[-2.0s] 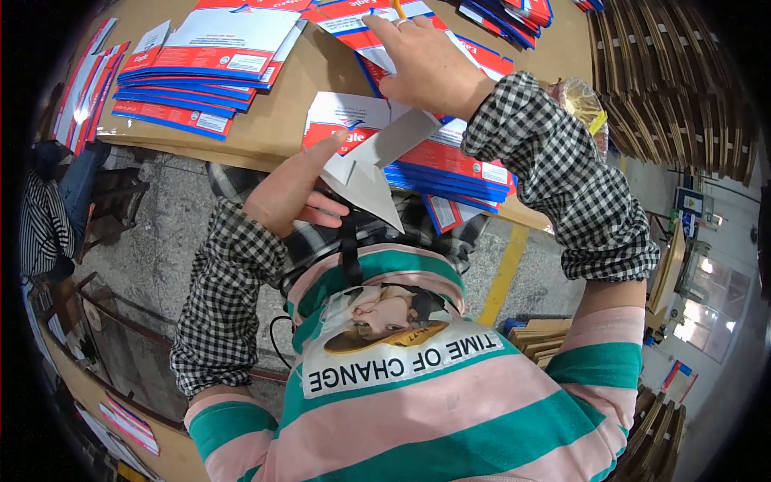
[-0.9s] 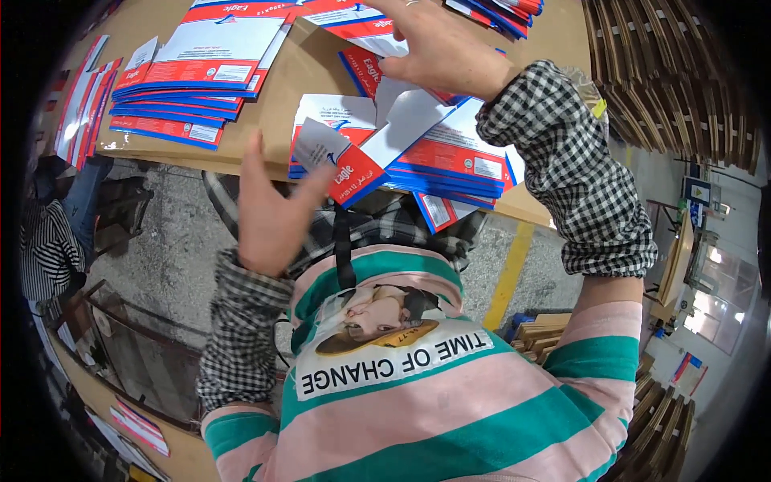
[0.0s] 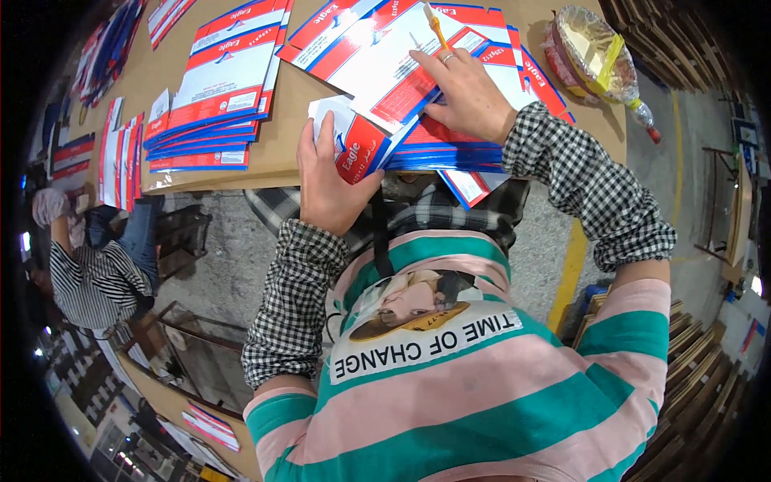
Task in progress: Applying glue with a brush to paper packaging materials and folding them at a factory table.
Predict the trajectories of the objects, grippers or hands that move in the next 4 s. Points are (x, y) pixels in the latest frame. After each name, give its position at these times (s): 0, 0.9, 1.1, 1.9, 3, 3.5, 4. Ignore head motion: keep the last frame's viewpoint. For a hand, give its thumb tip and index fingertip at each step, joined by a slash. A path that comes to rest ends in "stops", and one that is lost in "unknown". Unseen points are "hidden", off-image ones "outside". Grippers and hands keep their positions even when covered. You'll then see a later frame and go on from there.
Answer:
red, white and blue Eagle carton blank: (388, 70) (387, 69) (385, 69) (373, 105) (210, 42) (232, 67) (234, 64)
yellow glue brush: (436, 28) (438, 40) (439, 40) (459, 46) (545, 18) (546, 20) (550, 25)
left hand: (376, 173)/(327, 113) (373, 174)/(339, 120) (370, 180)/(339, 128) (340, 184)/(370, 189) (161, 121)/(171, 119) (177, 113)/(184, 123) (179, 116)/(188, 122)
right hand: (430, 101)/(417, 50) (420, 114)/(417, 60) (422, 114)/(418, 60) (427, 122)/(436, 66) (558, 27)/(554, 16) (563, 32)/(557, 25) (561, 35)/(551, 26)

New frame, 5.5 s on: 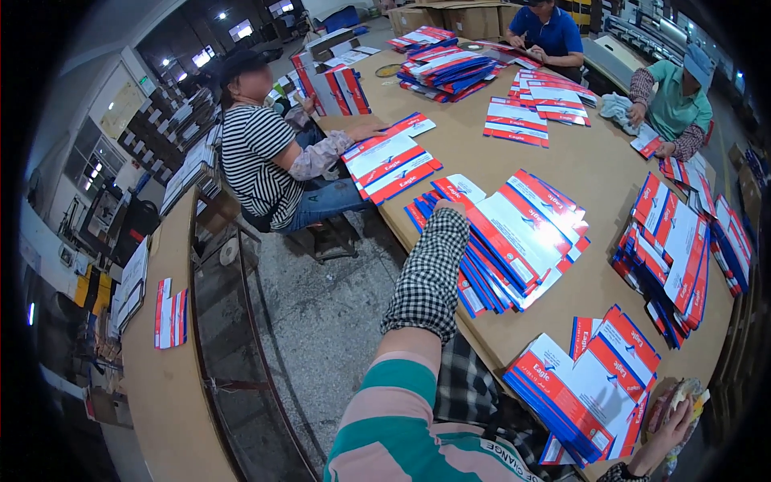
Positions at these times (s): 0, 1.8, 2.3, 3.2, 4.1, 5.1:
yellow glue brush: (675, 404) (679, 445) (684, 445) (684, 406) stops
left hand: (469, 207)/(462, 213) (545, 360)/(546, 348) (556, 344)/(550, 349) (539, 345)/(539, 345) stops
right hand: (687, 410)/(690, 402) (674, 452)/(684, 432) unknown

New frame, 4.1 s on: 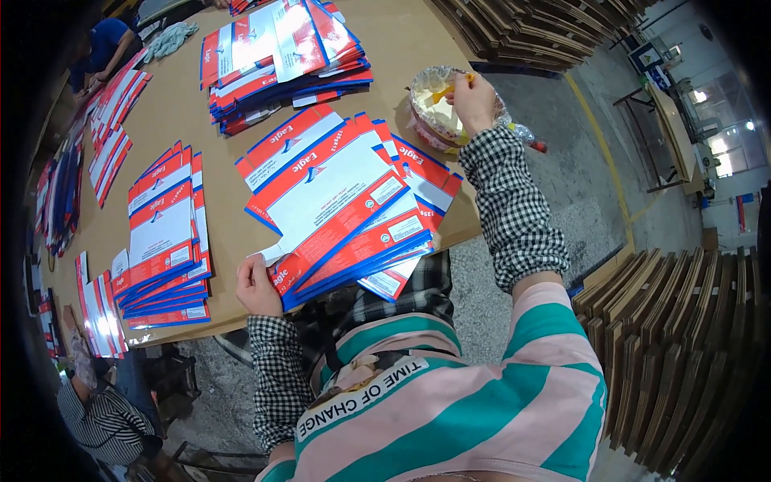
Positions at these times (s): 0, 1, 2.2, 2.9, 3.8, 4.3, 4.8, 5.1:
yellow glue brush: (451, 88) (445, 89) (413, 136) (316, 233) (304, 236) stops
left hand: (257, 259)/(261, 259) (256, 259)/(261, 258) (252, 244)/(261, 256) (263, 296)/(258, 290) (264, 297)/(265, 285) stops
right hand: (454, 74)/(450, 82) (457, 76)/(449, 83) (456, 120)/(439, 122) (336, 193)/(322, 205) (314, 205)/(303, 214) (312, 209)/(302, 218) stops

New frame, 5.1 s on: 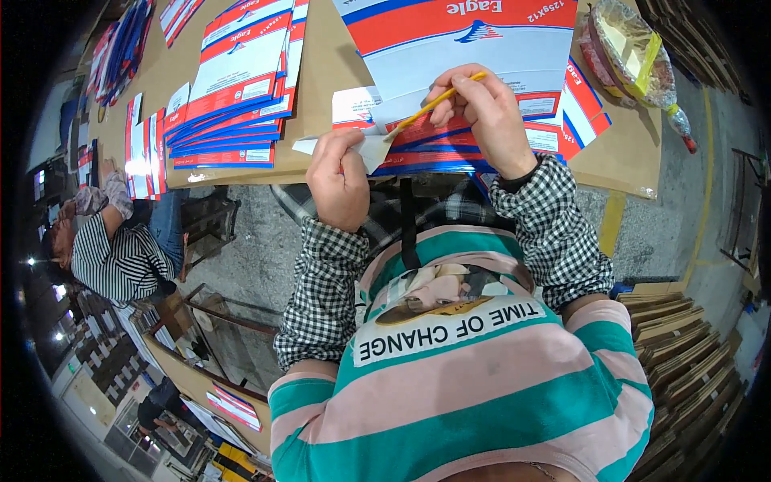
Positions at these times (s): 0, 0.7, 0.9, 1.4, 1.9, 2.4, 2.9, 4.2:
red, white and blue Eagle carton blank: (470, 48) (472, 48) (473, 47) (485, 62) (477, 50) (468, 45) (470, 45) hidden
yellow glue brush: (432, 105) (440, 108) (440, 112) (444, 118) (437, 123) stops
right hand: (464, 76)/(443, 83) (477, 85)/(454, 86) (477, 87)/(454, 89) (478, 93)/(454, 95) (471, 102)/(450, 101) (465, 110)/(444, 106) (461, 116)/(442, 110) (453, 122)/(436, 127)

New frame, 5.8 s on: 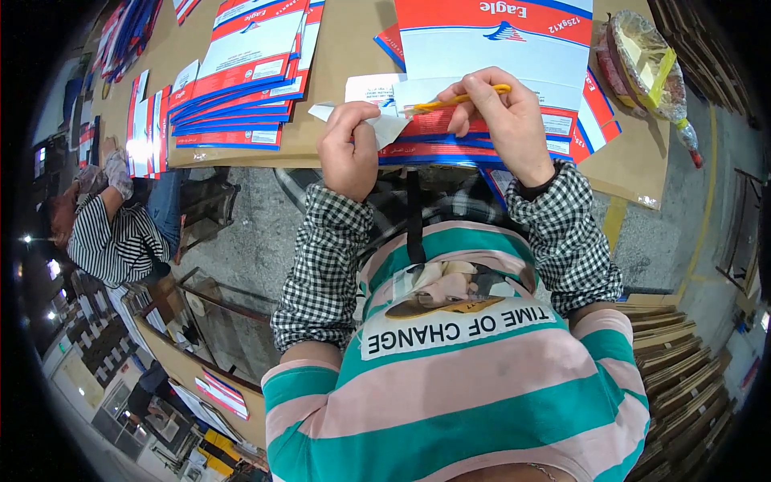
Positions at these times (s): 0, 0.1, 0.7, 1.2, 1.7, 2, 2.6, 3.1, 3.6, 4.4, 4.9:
red, white and blue Eagle carton blank: (495, 46) (496, 46) (493, 47) (497, 51) (497, 50) (505, 63) (495, 53) (485, 57) (481, 49) (495, 53) (494, 52)
yellow glue brush: (452, 100) (450, 100) (450, 103) (454, 101) (457, 101) (452, 101) (456, 95) (488, 98) (521, 82) (446, 95) (443, 84)
left hand: (360, 123)/(374, 113) (360, 122)/(374, 112) (359, 123)/(373, 115) (357, 131)/(371, 120) (355, 131)/(370, 120) (356, 130)/(371, 120) (359, 122)/(370, 115) (378, 117)/(385, 113) (385, 111)/(394, 110) (363, 118)/(374, 115) (362, 119)/(373, 113)
right hand: (472, 79)/(455, 90) (467, 82)/(453, 92) (462, 80)/(448, 92) (470, 73)/(454, 92) (478, 72)/(458, 88) (468, 77)/(451, 92) (481, 68)/(461, 82) (546, 63)/(521, 69) (568, 66)/(543, 48) (463, 83)/(448, 86) (457, 75)/(444, 79)

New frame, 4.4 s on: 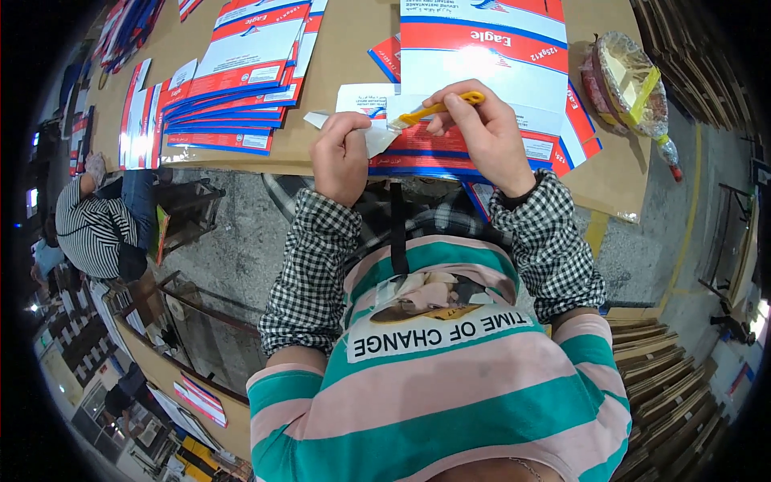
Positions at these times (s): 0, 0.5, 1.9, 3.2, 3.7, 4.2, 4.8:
red, white and blue Eagle carton blank: (484, 70) (483, 70) hidden (494, 80) (493, 75) (491, 73) (495, 89)
yellow glue brush: (435, 108) (433, 98) (425, 96) (437, 119) (438, 114) (435, 120) (451, 116)
right hand: (453, 97)/(438, 100) (447, 90)/(434, 93) (436, 87)/(425, 89) (448, 111)/(436, 109) (451, 107)/(438, 106) (451, 112)/(438, 111) (470, 96)/(460, 103)

